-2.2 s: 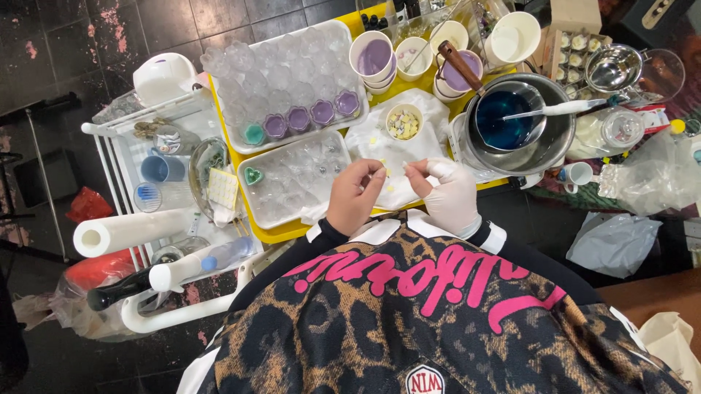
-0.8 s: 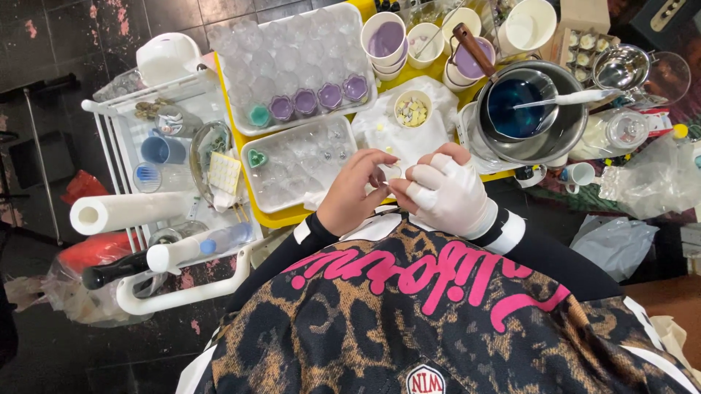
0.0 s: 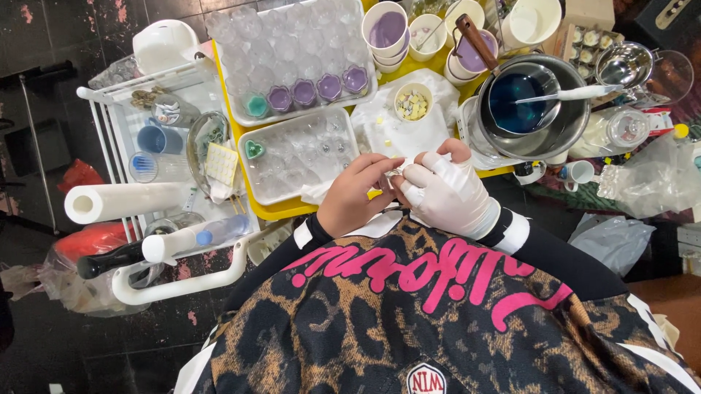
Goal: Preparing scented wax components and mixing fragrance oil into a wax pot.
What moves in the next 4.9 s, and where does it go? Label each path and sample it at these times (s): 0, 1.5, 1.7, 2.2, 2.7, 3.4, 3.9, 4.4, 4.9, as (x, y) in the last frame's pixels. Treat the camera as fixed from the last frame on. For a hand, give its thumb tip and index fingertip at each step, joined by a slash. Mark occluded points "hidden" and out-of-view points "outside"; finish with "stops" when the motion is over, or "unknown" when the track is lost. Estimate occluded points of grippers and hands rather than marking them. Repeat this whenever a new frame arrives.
small clear plastic tealight cup: (394, 176) (389, 174) (386, 172) (380, 170) (377, 168) (376, 159) (354, 158) (359, 153) (370, 145)
left hand: (394, 195)/(402, 161) (398, 192)/(400, 154) (397, 184)/(395, 150) (390, 181)/(390, 152) (388, 179)/(387, 151) (389, 169)/(378, 141) (368, 170)/(353, 140) (374, 167)/(360, 135) (388, 155)/(370, 133)
right hand: (403, 188)/(399, 177) (402, 187)/(406, 180) (401, 179)/(403, 172) (386, 175)/(392, 168) (384, 176)/(387, 167) (399, 162)/(406, 156) (403, 163)/(406, 157) (409, 160)/(403, 149) (446, 80)/(449, 67)

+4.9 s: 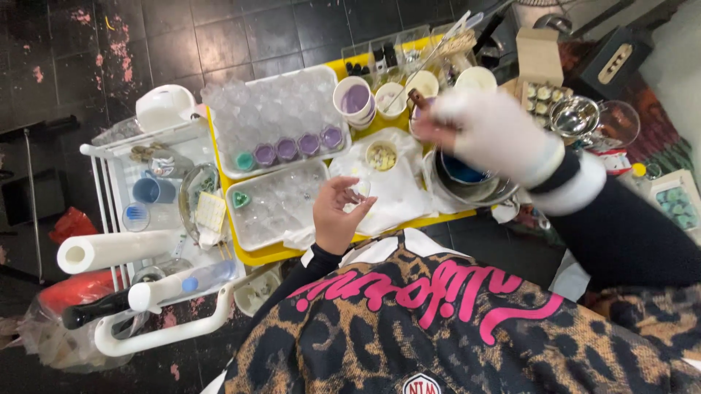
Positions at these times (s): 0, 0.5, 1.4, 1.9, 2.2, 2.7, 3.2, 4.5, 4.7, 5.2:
small clear plastic tealight cup: (356, 193) (349, 209) (345, 214) (345, 213) (344, 211) (343, 211) (342, 206) (367, 207) stops
left hand: (373, 201)/(355, 182) (363, 218)/(344, 202) (358, 222)/(339, 207) (359, 222)/(339, 207) (358, 220)/(337, 206) (357, 220)/(336, 204) (356, 215)/(336, 200) (377, 218)/(362, 198) (376, 218)/(361, 198) (379, 221)/(367, 197)
right hand: (418, 140)/(420, 128) (416, 51)/(414, 55) (408, 65)/(414, 73) (411, 64)/(422, 73) (414, 65)/(420, 73) (413, 65)/(421, 71) (414, 63)/(420, 59) (399, 211)/(400, 210) (402, 211)/(405, 210) (409, 199)/(411, 193)

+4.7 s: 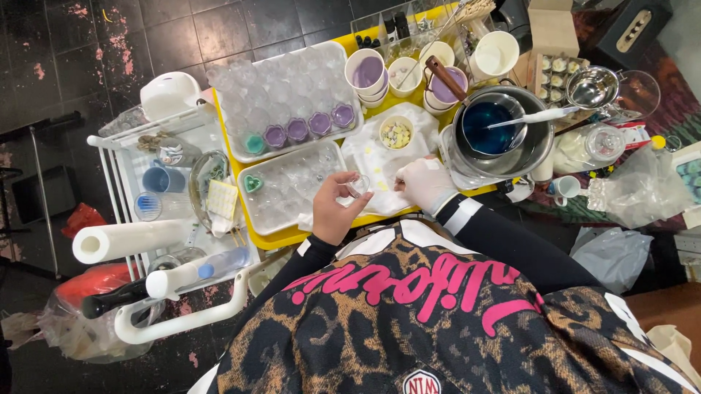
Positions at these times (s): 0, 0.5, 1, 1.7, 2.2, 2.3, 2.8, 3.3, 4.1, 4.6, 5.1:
small clear plastic tealight cup: (359, 185) (364, 185) (365, 193) (361, 207) (359, 209) (359, 207) (371, 207) (363, 208) (358, 208) (357, 202) (358, 198)
short candle wick with metal tab: hidden (404, 166) (397, 191) (402, 198) (401, 199) (404, 198) hidden hidden hidden (358, 201) (357, 195)
left hand: (370, 196)/(354, 176) (372, 199)/(359, 174) (386, 199)/(367, 181) (389, 211)/(365, 196) (391, 212)/(364, 197) (393, 219)/(363, 192) (393, 250)/(371, 190) (372, 260)/(366, 191) (375, 257)/(363, 191) (334, 201)/(355, 187) (336, 199)/(349, 186)
right hand: (399, 188)/(401, 187) (403, 174)/(405, 168) (405, 203)/(405, 195) (405, 211)/(413, 198) (404, 207)/(412, 199) (405, 206)/(413, 198) (390, 229)/(388, 214) (378, 238)/(372, 218) (372, 235)/(365, 215) (370, 221)/(367, 201) (373, 214)/(374, 201)

